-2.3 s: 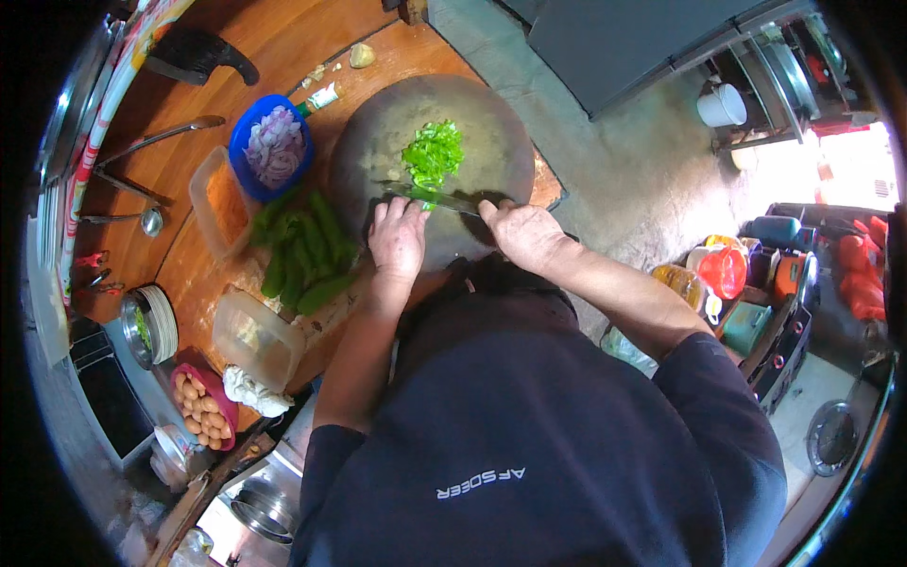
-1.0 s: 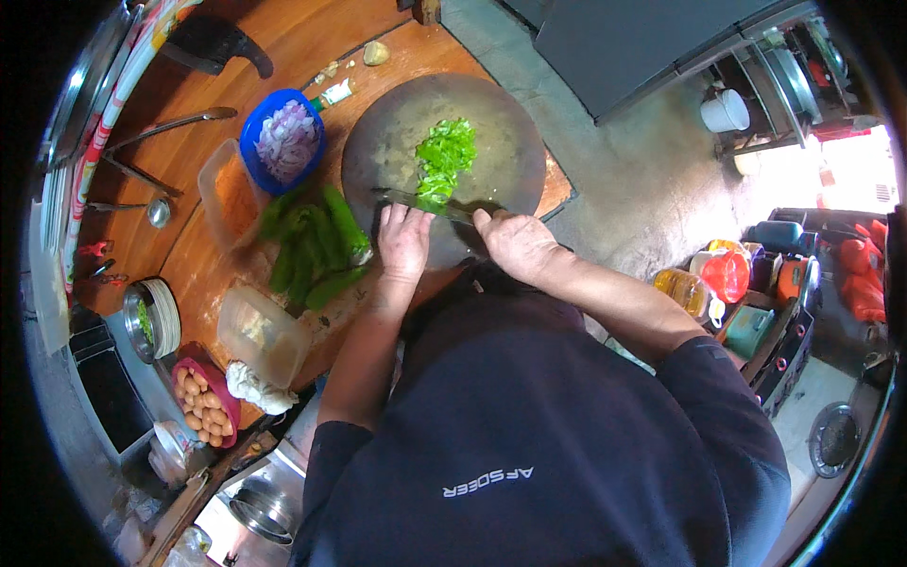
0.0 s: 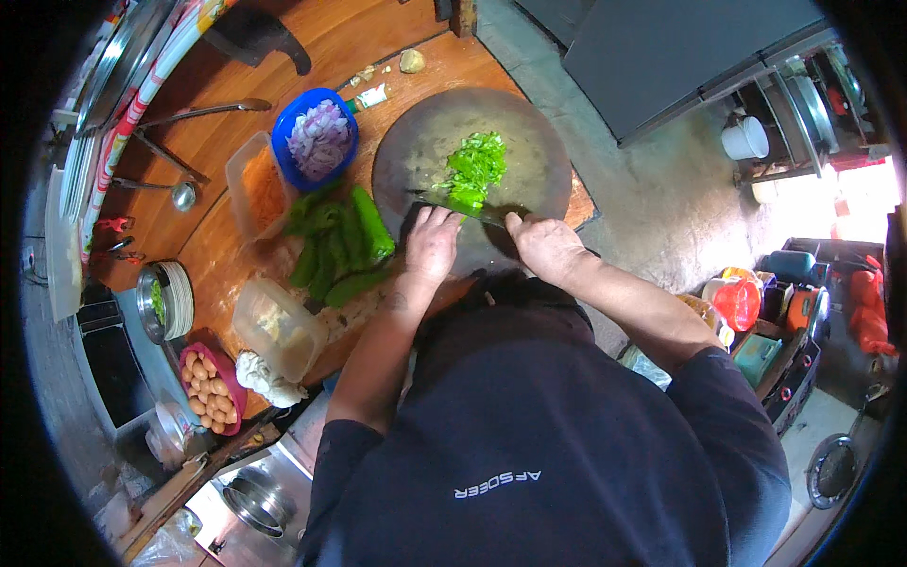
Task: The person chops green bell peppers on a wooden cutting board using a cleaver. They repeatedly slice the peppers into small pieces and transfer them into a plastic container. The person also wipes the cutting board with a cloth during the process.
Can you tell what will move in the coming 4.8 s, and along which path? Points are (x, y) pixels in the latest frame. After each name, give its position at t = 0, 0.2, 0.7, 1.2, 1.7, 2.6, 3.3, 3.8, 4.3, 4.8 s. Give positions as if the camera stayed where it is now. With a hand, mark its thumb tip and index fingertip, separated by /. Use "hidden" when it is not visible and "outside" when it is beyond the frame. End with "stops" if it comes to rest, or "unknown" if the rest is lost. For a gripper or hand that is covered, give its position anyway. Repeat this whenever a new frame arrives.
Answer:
black cleaver: (468, 210) (469, 215) (462, 221) (472, 213) (467, 210) (462, 217) (461, 227) (456, 228) (451, 227) (498, 168)
left hand: (454, 229)/(459, 215) (450, 234)/(451, 229) (455, 238)/(460, 223) (457, 232)/(464, 219) (453, 232)/(456, 223) (444, 237)/(450, 224) (445, 247)/(447, 233) (433, 242)/(436, 235) (441, 248)/(435, 232) (501, 214)/(456, 152)
right hand: (527, 237)/(523, 227) (523, 241)/(517, 227) (527, 238)/(522, 226) (531, 230)/(531, 225) (523, 225)/(527, 216) (526, 231)/(524, 220) (528, 241)/(515, 220) (520, 249)/(519, 240) (502, 245)/(511, 236) (555, 201)/(552, 193)

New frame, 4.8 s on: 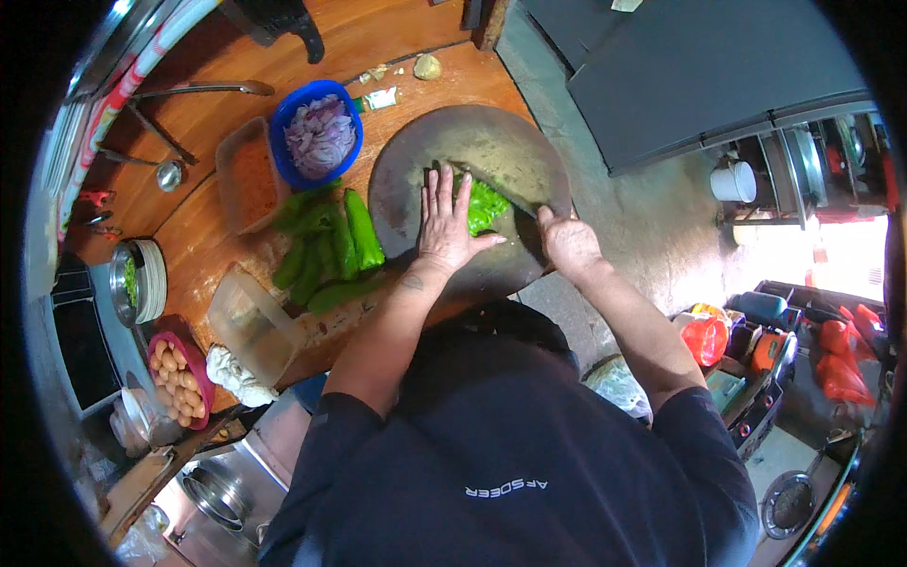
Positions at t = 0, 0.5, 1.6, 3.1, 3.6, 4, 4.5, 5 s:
black cleaver: (499, 190) (496, 216) (280, 321) (515, 194) (466, 262) (540, 227) (472, 196) (465, 204)
chopped green pepper: (480, 206) (487, 201) (242, 322) (261, 333) stops
left hand: (496, 238)/(462, 170) (499, 204)/(491, 189) (270, 310)/(248, 299) (443, 240)/(435, 201) (458, 245)/(435, 200) (456, 231)/(450, 204) (449, 222)/(443, 210) (447, 221)/(442, 213)
right hand: (550, 232)/(548, 223) (501, 258)/(508, 259) (304, 345)/(305, 333) (523, 225)/(523, 237) (476, 271)/(487, 282) (561, 263)/(560, 269) (514, 238)/(521, 236) (514, 244)/(515, 238)

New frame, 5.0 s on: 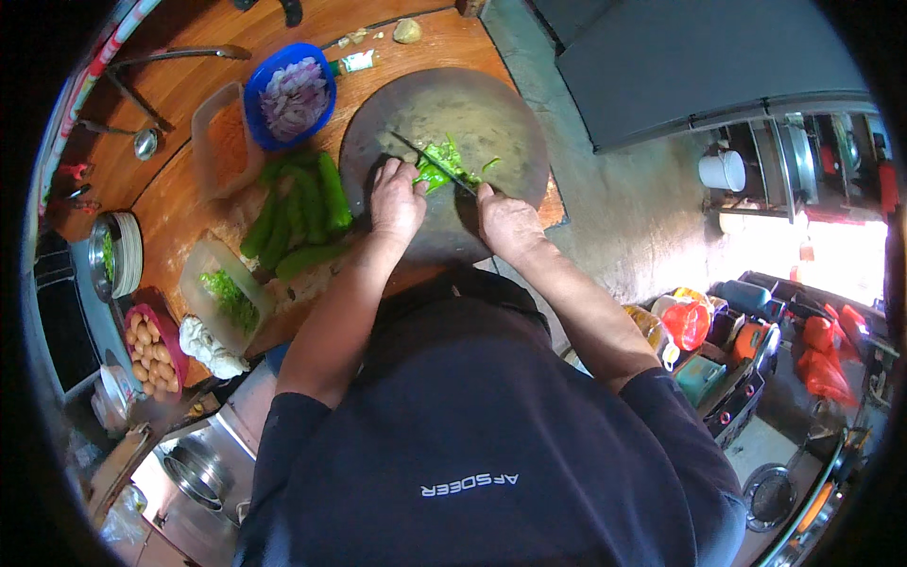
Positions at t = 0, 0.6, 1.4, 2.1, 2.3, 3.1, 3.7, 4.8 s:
black cleaver: (439, 166) (427, 178) (425, 186) (425, 197) (420, 200) (441, 197) (434, 199) (428, 207)
left hand: (421, 184)/(416, 175) (422, 188)/(414, 180) (411, 207)/(413, 186) (411, 208)/(408, 199) (412, 209)/(409, 198) (416, 215)/(426, 198) (416, 212)/(416, 205) (412, 215)/(413, 214)
right hand: (489, 209)/(491, 203) (482, 220)/(481, 209) (485, 227)/(483, 215) (481, 232)/(480, 221) (478, 235)/(476, 226) (495, 234)/(495, 224) (490, 233)/(490, 227) (477, 233)/(485, 228)

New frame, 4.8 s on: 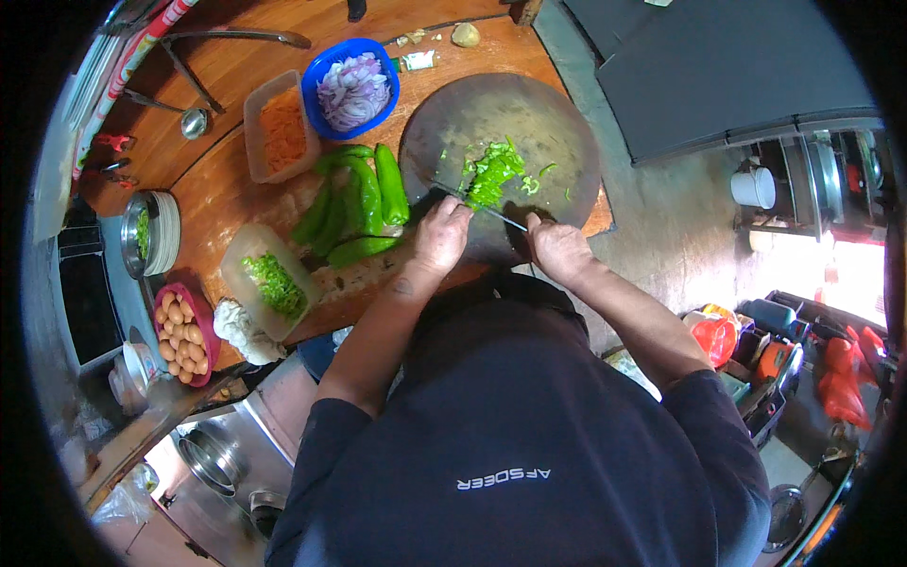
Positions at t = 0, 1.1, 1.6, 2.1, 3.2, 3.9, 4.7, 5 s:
black cleaver: (483, 207) (466, 204) (480, 199) (476, 213) (546, 190) (414, 184) (304, 262) (470, 169)
long green pepper: (493, 173) (492, 173) (495, 168) (495, 171) (517, 172) (389, 168) (295, 293) hidden
left hand: (467, 214)/(468, 213) (456, 224)/(461, 217) (458, 212)/(460, 207) (452, 221)/(455, 218) (518, 210)/(535, 149) (407, 168)/(393, 154) (257, 265)/(249, 264) (327, 251)/(309, 242)
right hand: (530, 235)/(537, 230) (523, 239)/(521, 227) (528, 240)/(537, 234) (518, 247)/(527, 239) (531, 226)/(534, 237) (417, 239)/(423, 237) (346, 293)/(349, 280) (494, 220)/(501, 218)

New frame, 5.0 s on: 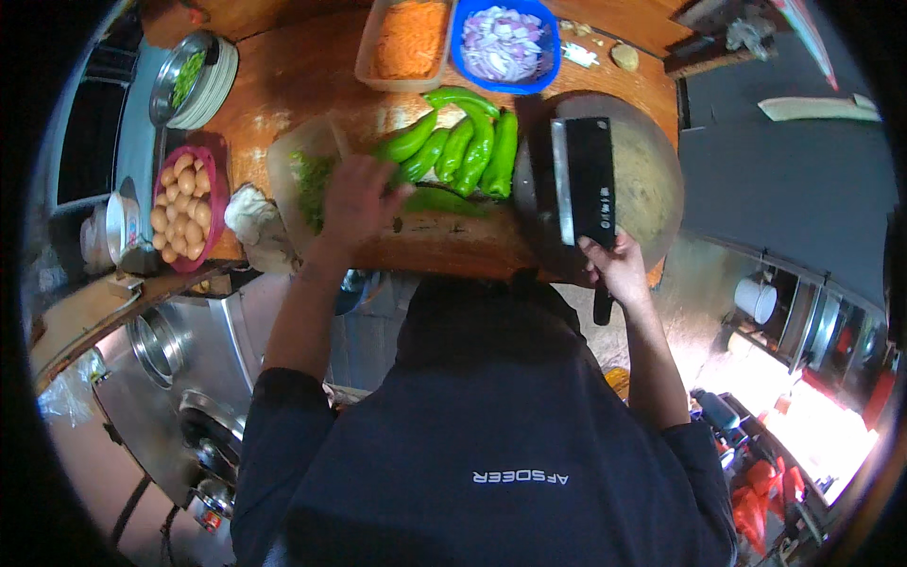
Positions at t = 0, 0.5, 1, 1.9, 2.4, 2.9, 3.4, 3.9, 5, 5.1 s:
black cleaver: (584, 181) (620, 223) (626, 220) (608, 265) (621, 211) (611, 210) (605, 217) (601, 216) (587, 221) (588, 220)
long green pepper: (442, 201) (466, 186) (588, 192) (584, 198) (602, 201) (606, 201) (605, 201) (601, 200) stops
left hand: (402, 186)/(386, 168) (469, 203)/(480, 168) (579, 216)/(593, 170) (566, 235)/(576, 182) (585, 211)/(597, 201) (584, 210)/(597, 207) (582, 210)/(592, 205) (578, 211)/(583, 202) (568, 214)/(571, 206) (568, 215)/(570, 208)
right hand: (584, 239)/(588, 239) (607, 261)/(608, 264) (627, 247)/(616, 256) (617, 301)/(608, 308) (626, 271)/(631, 262) (620, 276)/(624, 262) (617, 276)/(620, 266) stops

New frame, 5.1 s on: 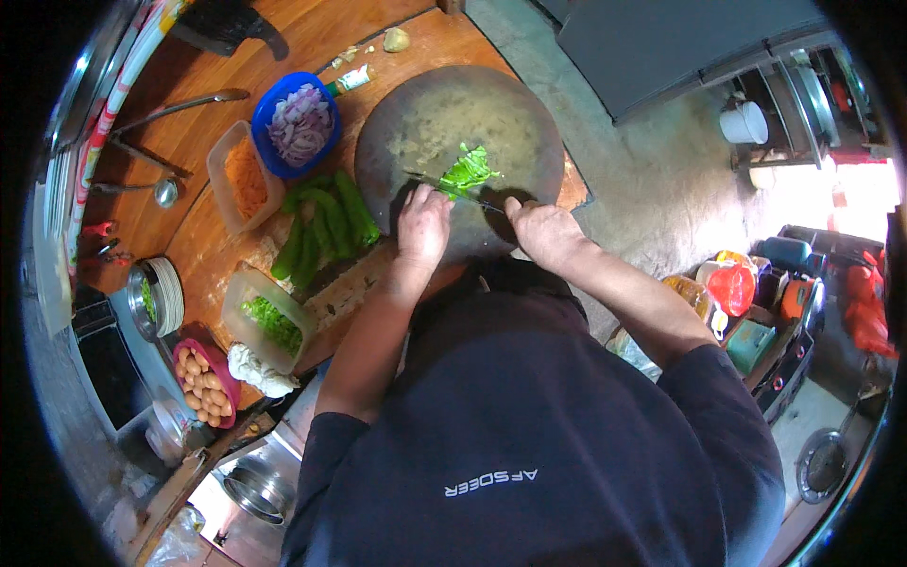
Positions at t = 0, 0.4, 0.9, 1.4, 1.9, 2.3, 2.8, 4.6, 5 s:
black cleaver: (465, 196) (460, 200) (462, 202) (456, 207) (449, 211) (442, 211) (449, 217) (532, 198) (490, 186)
left hand: (449, 204)/(446, 197) (439, 213)/(443, 203) (441, 212)/(444, 208) (432, 213)/(439, 207) (428, 225)/(436, 218) (426, 230)/(435, 222) (423, 234)/(431, 224) (494, 201)/(476, 156) (492, 192)/(476, 152)
right hand: (528, 225)/(524, 213) (524, 226)/(519, 217) (529, 229)/(525, 220) (522, 230)/(519, 221) (520, 237)/(517, 227) (516, 235)/(512, 226) (509, 241)/(514, 230) (541, 228)/(546, 244) (484, 225)/(496, 239)

